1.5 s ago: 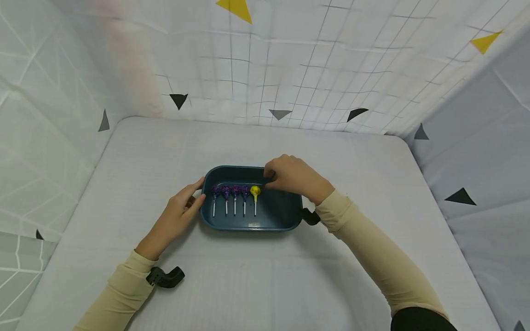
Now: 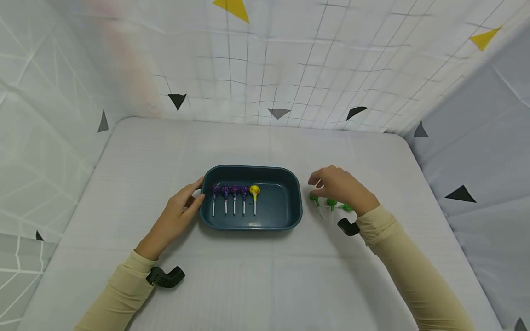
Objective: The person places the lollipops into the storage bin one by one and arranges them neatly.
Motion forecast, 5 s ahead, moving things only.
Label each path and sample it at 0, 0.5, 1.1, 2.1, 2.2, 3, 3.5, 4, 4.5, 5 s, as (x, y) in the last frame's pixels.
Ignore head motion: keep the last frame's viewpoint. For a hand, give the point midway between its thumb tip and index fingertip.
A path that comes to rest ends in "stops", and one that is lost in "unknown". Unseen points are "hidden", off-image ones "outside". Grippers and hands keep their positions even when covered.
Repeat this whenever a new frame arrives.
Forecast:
green lollipop with red patch: (316, 200) (315, 200) (316, 200) (314, 192) (313, 190) (306, 185) (299, 184) (291, 186) (282, 188) (273, 190)
right hand: (316, 191) (317, 197) (317, 197) (318, 188) (318, 186) (311, 181) (303, 182) (296, 184) (286, 185) (278, 186)

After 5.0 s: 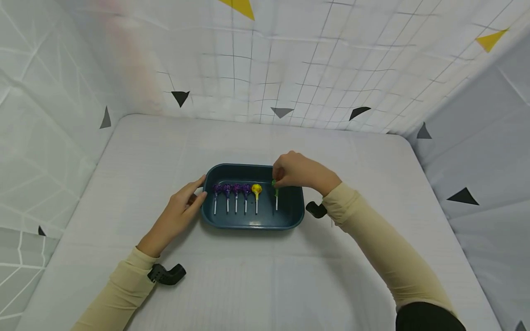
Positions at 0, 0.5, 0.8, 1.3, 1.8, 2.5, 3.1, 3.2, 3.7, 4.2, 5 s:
green lollipop with red patch: (276, 189) (271, 192) stops
right hand: (280, 185) (274, 187) (272, 189) (269, 190) (270, 191) (270, 191) (271, 190) (271, 189) (281, 183) (302, 181) (332, 195)

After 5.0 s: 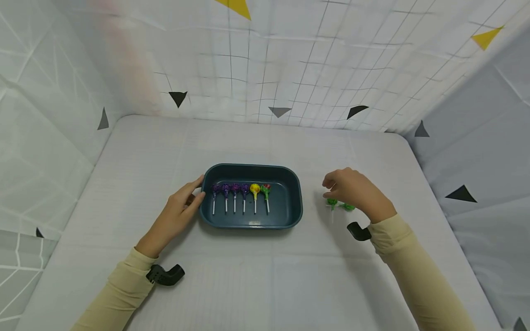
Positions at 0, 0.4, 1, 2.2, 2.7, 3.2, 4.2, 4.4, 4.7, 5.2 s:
green lollipop: (332, 204) (332, 204) (332, 204) (324, 196) (320, 190) (310, 186) (287, 187) (283, 188) (280, 190) (277, 192)
right hand: (330, 194) (335, 199) (334, 202) (328, 194) (322, 188) (313, 184) (290, 186) (287, 186) (283, 188) (280, 189)

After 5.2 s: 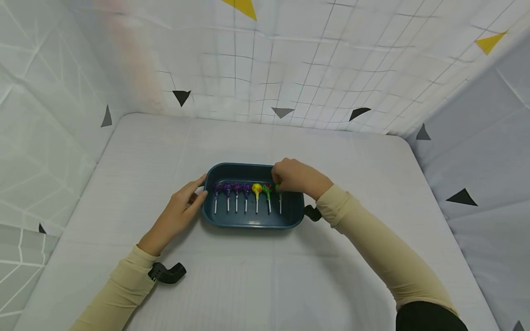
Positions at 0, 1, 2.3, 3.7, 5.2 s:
right hand: (282, 189) (282, 190) (281, 189) (298, 181) (354, 204)

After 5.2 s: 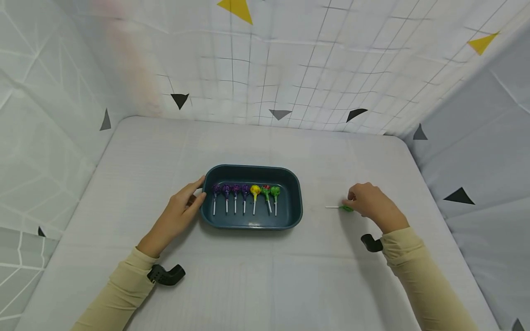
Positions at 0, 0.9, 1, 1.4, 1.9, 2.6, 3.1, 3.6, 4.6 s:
green lollipop: (346, 208) (340, 207) (341, 207) (340, 206) (335, 202) (320, 192) (307, 188) (296, 188) (285, 196)
right hand: (352, 204) (343, 207) (343, 207) (343, 206) (339, 201) (325, 191) (311, 188) (300, 189) (289, 195)

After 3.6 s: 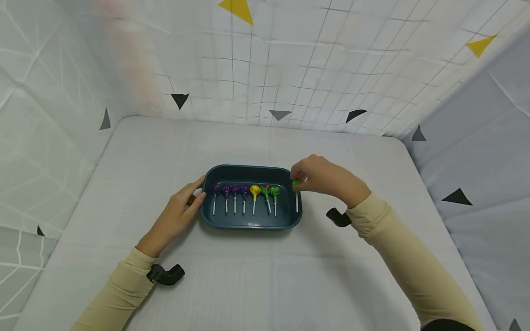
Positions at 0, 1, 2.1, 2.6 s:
green lollipop: (296, 188) (284, 196) stops
right hand: (300, 189) (289, 195) (283, 189) (281, 185)

